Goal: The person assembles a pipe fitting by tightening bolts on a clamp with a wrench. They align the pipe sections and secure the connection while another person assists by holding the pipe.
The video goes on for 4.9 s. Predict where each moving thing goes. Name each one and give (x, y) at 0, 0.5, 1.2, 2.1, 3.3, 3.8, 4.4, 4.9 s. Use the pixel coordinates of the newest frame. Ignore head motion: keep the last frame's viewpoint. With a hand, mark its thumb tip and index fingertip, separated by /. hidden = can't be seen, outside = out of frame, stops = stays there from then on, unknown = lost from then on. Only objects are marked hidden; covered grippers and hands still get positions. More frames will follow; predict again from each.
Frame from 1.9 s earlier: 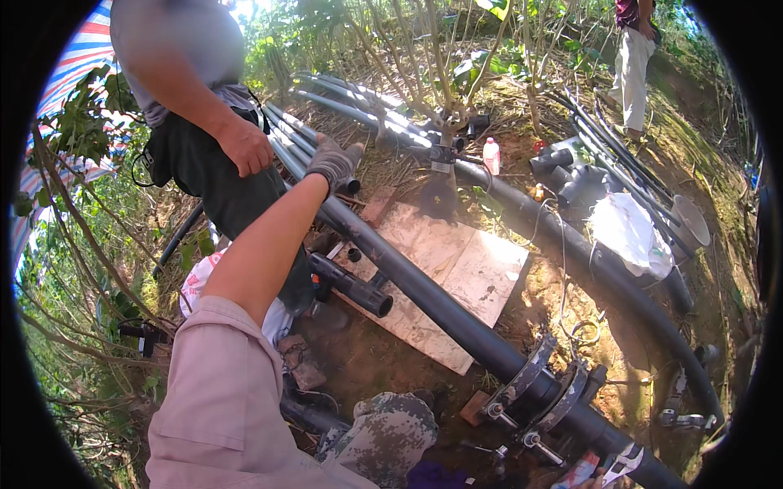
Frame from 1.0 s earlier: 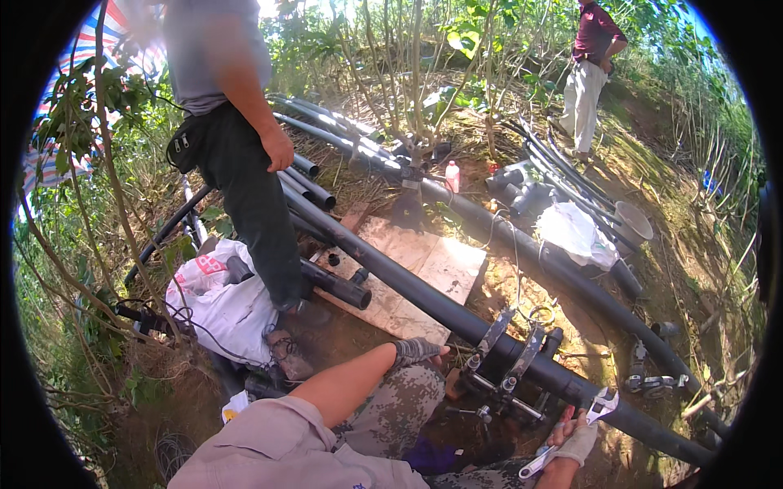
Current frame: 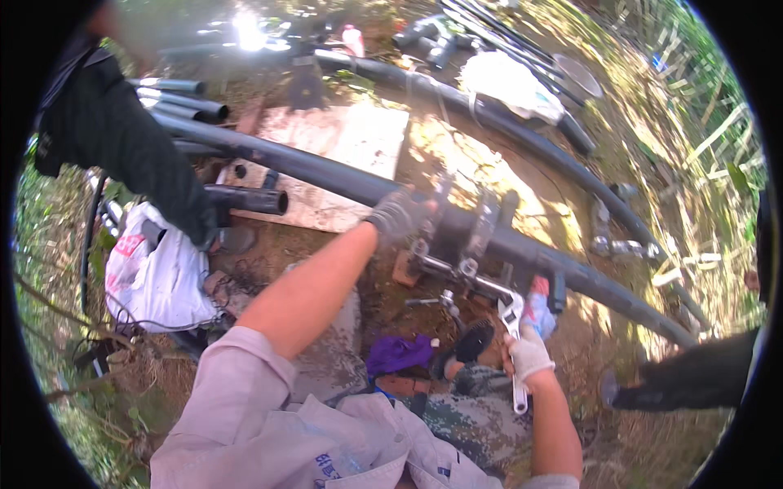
silver adjustable wrench: (515, 352) (499, 314) (446, 308) (450, 312) (463, 304) (459, 318) (517, 287) (519, 276)
left hand: (441, 207)/(419, 189) (204, 143)/(194, 146) (242, 109)/(216, 113) (203, 100)/(194, 102) (133, 161)/(121, 182) (164, 161)/(155, 186) (409, 165)/(383, 169) (366, 216)/(385, 225)
right hand: (505, 340)/(508, 333) (494, 331)/(490, 303) (443, 341)/(445, 330) (443, 345)/(447, 324) (454, 326)/(458, 310) (446, 318)/(455, 306) (524, 253)/(518, 268) (514, 251)/(506, 265)

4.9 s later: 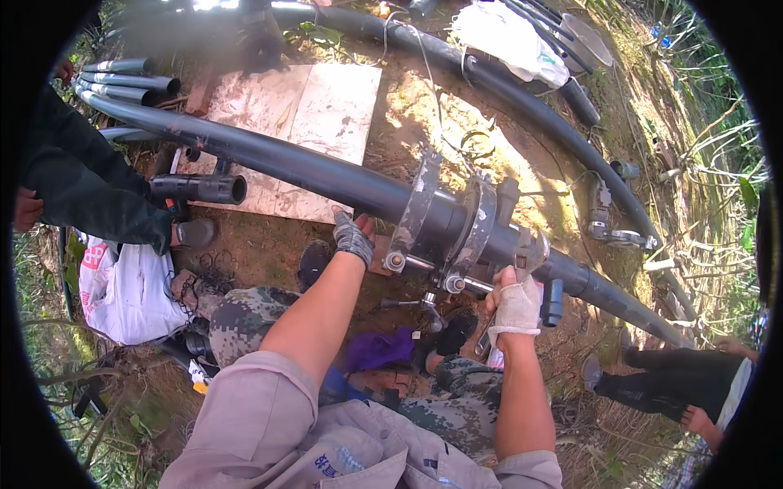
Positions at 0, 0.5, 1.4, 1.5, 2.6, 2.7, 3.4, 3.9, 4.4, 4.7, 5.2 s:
silver adjustable wrench: (514, 296) (513, 262) (493, 247) (498, 248) (489, 247) (491, 244) (491, 249) (497, 249) (495, 244) (485, 241) (498, 236)
long black plastic pipe with tee fittings: (385, 199) (386, 211) (385, 214) (389, 214) (391, 214) (389, 210) (392, 213) (385, 201) (376, 194) (384, 195) (384, 186)
metal double-ring pipe clamp: (445, 230) (452, 245) (452, 250) (456, 250) (455, 245) (453, 241) (454, 248) (458, 235) (452, 228) (443, 228) (441, 229)
left hand: (333, 202)/(357, 208) (358, 203)/(372, 191) (364, 198)/(372, 193) (365, 196)/(373, 191) (365, 210)/(377, 196) (362, 202)/(379, 190) (395, 208)/(389, 204) (370, 204)/(383, 197) (323, 158)/(294, 182) (321, 152)/(283, 186) (422, 202)/(406, 166)
right hand: (510, 266)/(499, 280) (498, 257)/(492, 260) (468, 246)/(493, 235) (472, 245)/(498, 233) (467, 249)/(489, 233) (470, 247)/(493, 231) (466, 245)/(487, 232) (480, 245)/(493, 235) (474, 241)/(490, 231) (463, 239)/(486, 232) (476, 231)/(488, 225)

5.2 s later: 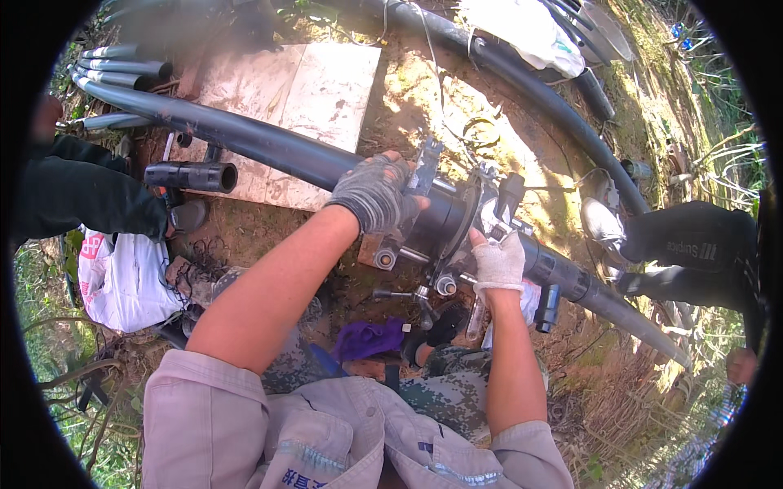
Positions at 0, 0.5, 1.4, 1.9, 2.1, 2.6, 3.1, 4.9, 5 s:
silver adjustable wrench: (494, 240) (498, 254) (502, 261) (504, 264) (504, 265) (502, 270) (491, 262) (497, 283) (496, 283)
left hand: (414, 201)/(398, 160) (416, 236)/(420, 163) (424, 238)/(428, 160) (423, 240)/(427, 161) stops
right hand: (471, 233)/(484, 226) (481, 248)/(492, 238) (487, 259)/(496, 240) (484, 266)/(495, 245) (483, 268)/(495, 248) (482, 272)/(496, 252) (476, 264)/(490, 244) (494, 263)/(484, 251) (493, 262)/(484, 251)

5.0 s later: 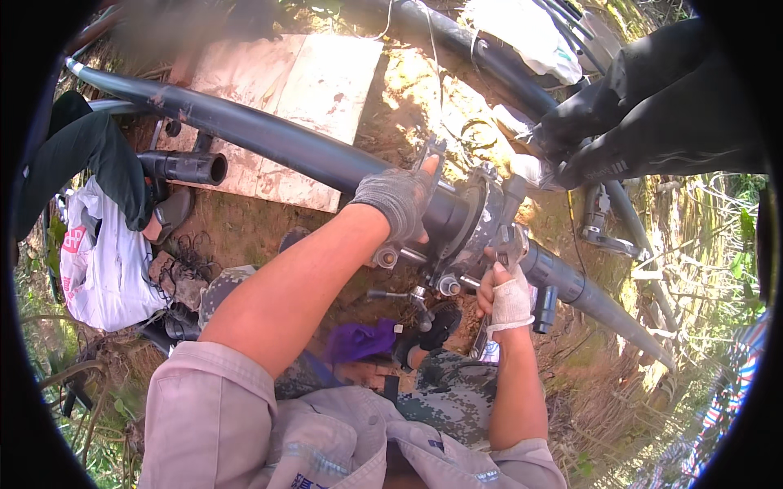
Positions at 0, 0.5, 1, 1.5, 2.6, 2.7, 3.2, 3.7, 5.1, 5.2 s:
silver adjustable wrench: (499, 284) (506, 298) (496, 305) (494, 309) (494, 315) (498, 316) (528, 360) (573, 414) (512, 331) (509, 322)
long black plastic pipe with tee fittings: (373, 178) (367, 178) (368, 177) (365, 176) (372, 176) (368, 176) (368, 204) (357, 193) (401, 190) (405, 192)
metal double-ring pipe clamp: (443, 220) (445, 223) (444, 220) (445, 223) (442, 223) (440, 222) (422, 253) (421, 252) (436, 228) (436, 225)
left hand: (420, 240)/(428, 159) (423, 226)/(422, 164) (419, 234)/(429, 159) (419, 239)/(428, 161) (422, 230)/(427, 163) (433, 209)/(419, 183) (445, 216)/(441, 162) (421, 211)/(430, 154) (434, 196)/(441, 184) (431, 200)/(440, 187)
right hand: (497, 263)/(486, 252) (517, 260)/(503, 254) (512, 275)/(501, 267) (503, 280)/(498, 273) (520, 276)/(512, 279) (526, 276)/(517, 280) (570, 326)/(560, 323) (624, 389)/(611, 381) (518, 301)/(515, 302) (504, 301)/(508, 298)

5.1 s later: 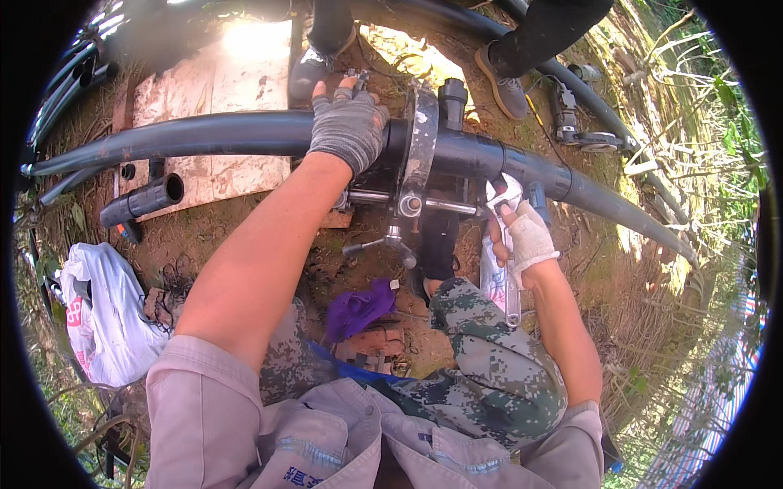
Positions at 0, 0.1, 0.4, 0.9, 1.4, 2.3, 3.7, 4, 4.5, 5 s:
silver adjustable wrench: (508, 244) (504, 239) (476, 212) (462, 219) (458, 214) (465, 216) (461, 208) (448, 227) (437, 230) (435, 229)
long black plastic pipe with tee fittings: (336, 133) (340, 135) (336, 135) (331, 139) (319, 135) (304, 146) (324, 138) (323, 140) (311, 152) (313, 148)
left hand: (371, 126)/(377, 115) (370, 132)/(378, 119) (374, 153)/(385, 113) (379, 164)/(368, 128) (365, 99)/(358, 81) (311, 110)/(295, 119) (363, 86)/(338, 76) (362, 104)/(353, 84) (342, 128)/(346, 97) (352, 125)/(352, 100)
right hand: (502, 208)/(500, 211) (489, 215)/(494, 213) (479, 222)/(488, 206) (473, 230)/(477, 214) (470, 224)/(477, 210) (483, 226)/(484, 205) (478, 209)/(480, 205) (455, 226)/(458, 212) (438, 234)/(444, 223) (437, 233)/(449, 220)

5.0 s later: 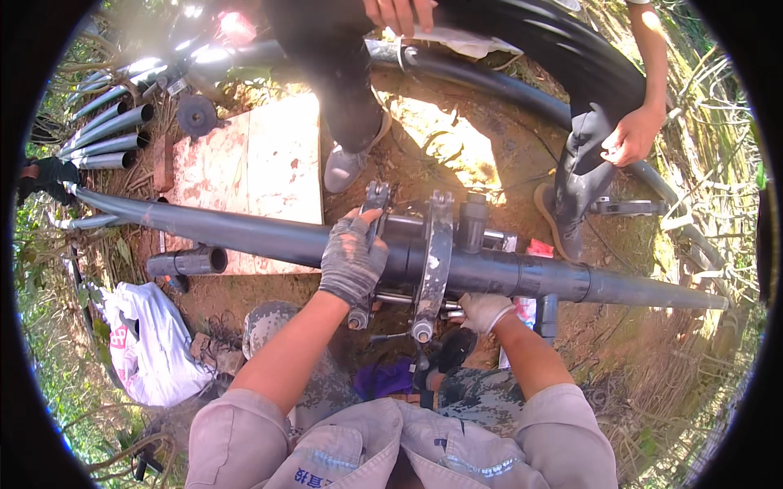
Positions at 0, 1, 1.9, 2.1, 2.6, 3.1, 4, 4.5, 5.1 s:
long black plastic pipe with tee fittings: (343, 248) (349, 248) (349, 248) (356, 248) (356, 250) (363, 249) (348, 250) (354, 256) (347, 254)
left hand: (374, 242)/(374, 214) (439, 340)/(442, 344) (434, 338)/(427, 342) (421, 304)/(410, 293) (424, 264)/(433, 257) (419, 276)/(430, 275) (407, 296)/(399, 279) (410, 277)/(415, 271) (409, 274)/(410, 257)
right hand: (456, 321)/(470, 307) (457, 321)/(472, 299) (479, 323)/(473, 300) (470, 319)/(461, 294) (469, 320)/(459, 294) (470, 325)/(469, 296) (462, 321)/(472, 304) (463, 324)/(465, 300) (467, 321)/(472, 306)

